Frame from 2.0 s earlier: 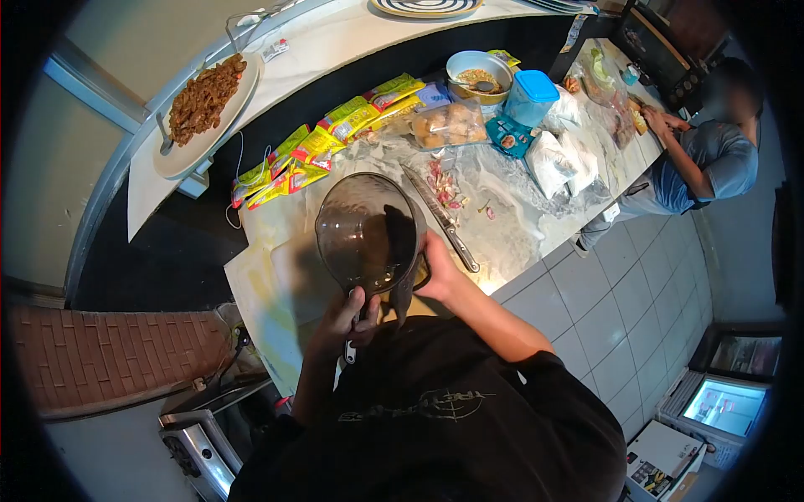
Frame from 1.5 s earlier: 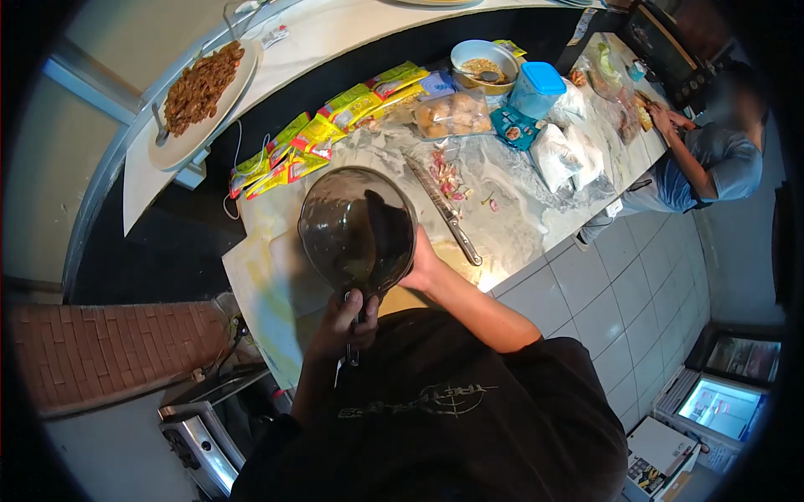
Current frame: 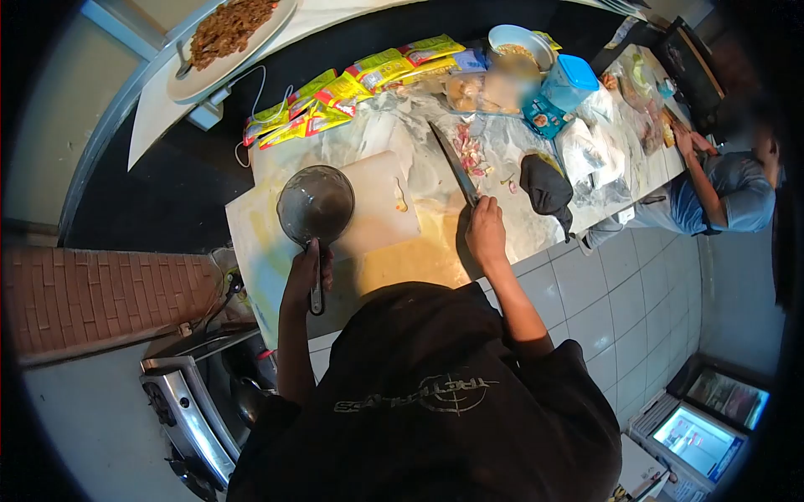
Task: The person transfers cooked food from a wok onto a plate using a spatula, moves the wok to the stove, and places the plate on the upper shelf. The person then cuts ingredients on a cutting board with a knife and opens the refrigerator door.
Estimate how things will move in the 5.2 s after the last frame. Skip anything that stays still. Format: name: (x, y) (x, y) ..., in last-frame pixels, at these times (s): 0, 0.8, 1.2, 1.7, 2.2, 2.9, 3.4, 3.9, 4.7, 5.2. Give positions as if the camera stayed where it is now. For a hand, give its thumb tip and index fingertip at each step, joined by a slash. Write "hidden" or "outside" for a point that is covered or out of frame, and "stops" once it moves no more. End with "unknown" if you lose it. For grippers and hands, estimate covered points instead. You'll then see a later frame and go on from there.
long kitchen knife: (462, 178) (430, 241) (412, 241) (411, 243) (442, 215) (437, 228) (448, 209) (460, 187) (462, 194) (459, 186)
left hand: (314, 235)/(329, 254) (270, 239)/(281, 239) (277, 222)/(276, 218) (292, 222)/(278, 216) (292, 217)/(281, 212) (285, 241)/(267, 231) (282, 241)/(269, 232) (296, 225)/(286, 218) (297, 218)/(283, 218) (293, 218)/(283, 220)
right hand: (475, 210)/(481, 201) (460, 259)/(465, 261) (445, 261)/(449, 262) (443, 264)/(448, 265) (460, 245)/(464, 250) (457, 244)/(454, 249) (467, 228)/(474, 227) (474, 209)/(484, 202) (477, 342)/(463, 331) (481, 214)/(489, 206)

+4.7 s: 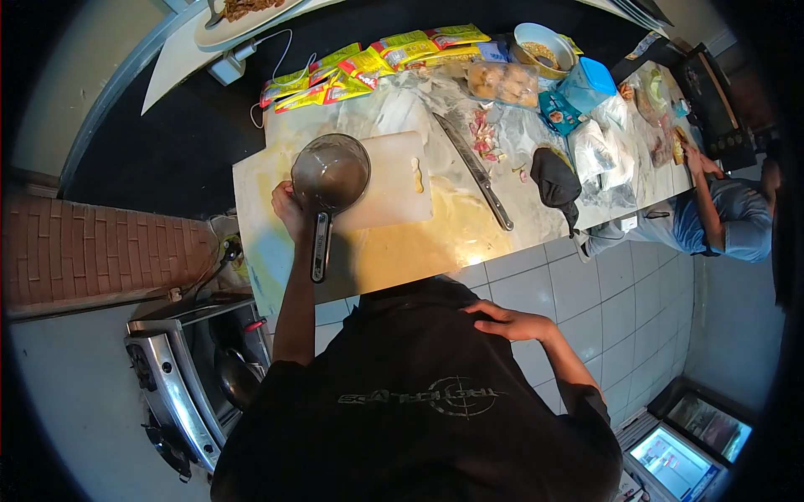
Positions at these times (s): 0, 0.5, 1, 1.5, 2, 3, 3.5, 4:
long kitchen knife: (476, 172) (473, 166) (445, 177) (453, 185) (471, 171) (461, 194) (467, 182) (463, 194)
left hand: (306, 181)/(291, 181) (302, 180)/(292, 182) (318, 214)/(330, 222) (330, 212)/(321, 209) (424, 150)/(438, 143) (420, 160)/(431, 158) stops
right hand: (477, 322)/(463, 311) (490, 197)/(499, 191) (470, 201)/(472, 204) (479, 213)/(479, 221) (487, 210)/(484, 218) (478, 222)/(474, 237) (478, 215)/(472, 228) (480, 224)/(475, 237)

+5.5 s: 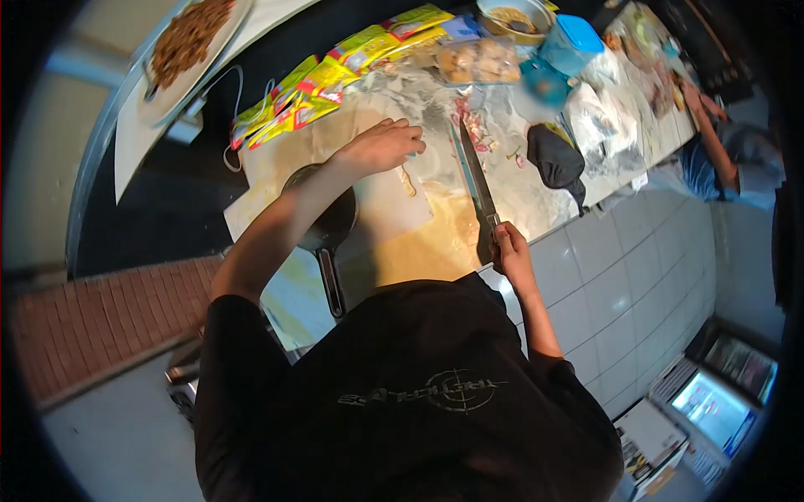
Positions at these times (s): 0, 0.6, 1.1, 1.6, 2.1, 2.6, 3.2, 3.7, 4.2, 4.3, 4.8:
smoky transparent cup with long handle: (320, 211) (320, 211) (320, 211) (320, 211) (320, 211) (320, 211) (320, 211) (320, 211) (316, 215) (314, 212) (246, 232)
long kitchen knife: (481, 188) (467, 193) (447, 221) (463, 192) (472, 179) (512, 133) (511, 151) (528, 196) (485, 195) (472, 204) (443, 188)
left hand: (405, 156)/(416, 148) (411, 162)/(413, 162) (402, 169)/(409, 163) (410, 165)/(414, 165) (331, 181)/(325, 167) (288, 276)/(281, 271) (302, 279)/(296, 274) (313, 275)/(308, 269) (334, 269)/(337, 271) (334, 267)/(334, 273) (272, 277)/(277, 284)
right hand: (499, 223)/(494, 236) (484, 231)/(480, 244) (466, 243)/(467, 253) (487, 232)/(485, 243) (497, 222)/(494, 230) (541, 152)/(551, 148) (540, 175)/(548, 179) (539, 221)/(541, 226) (506, 226)/(509, 232) (493, 229)/(497, 234) (470, 215)/(480, 216)

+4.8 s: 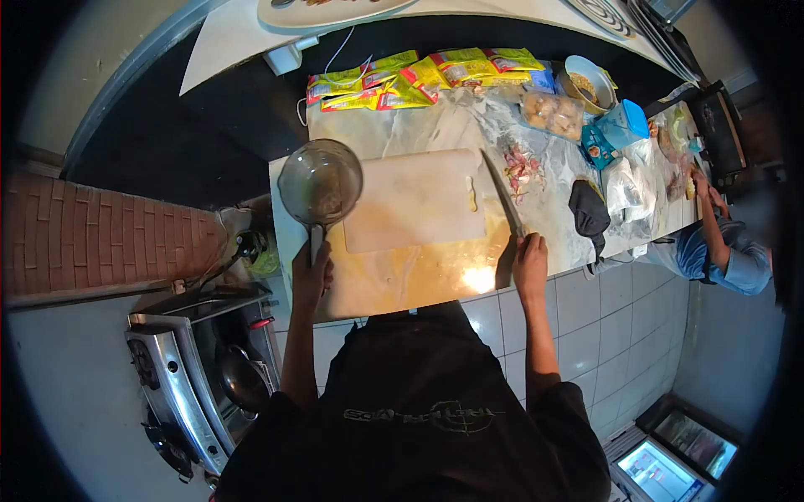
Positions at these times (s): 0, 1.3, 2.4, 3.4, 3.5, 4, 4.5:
smoky transparent cup with long handle: (320, 184) (365, 291) hidden hidden hidden hidden hidden
long kitchen knife: (507, 207) (542, 310) hidden hidden hidden hidden hidden
left hand: (329, 240)/(328, 249) (456, 404)/(478, 356) (608, 449)/(601, 447) (697, 422)/(700, 419) (700, 411)/(702, 409) (710, 391)/(709, 389) (721, 406)/(720, 406)
right hand: (521, 237)/(528, 240) (464, 369)/(451, 328) (612, 484)/(618, 472) (698, 416)/(700, 408) (703, 410)/(705, 401) (701, 413)/(701, 408) (722, 415)/(723, 411)

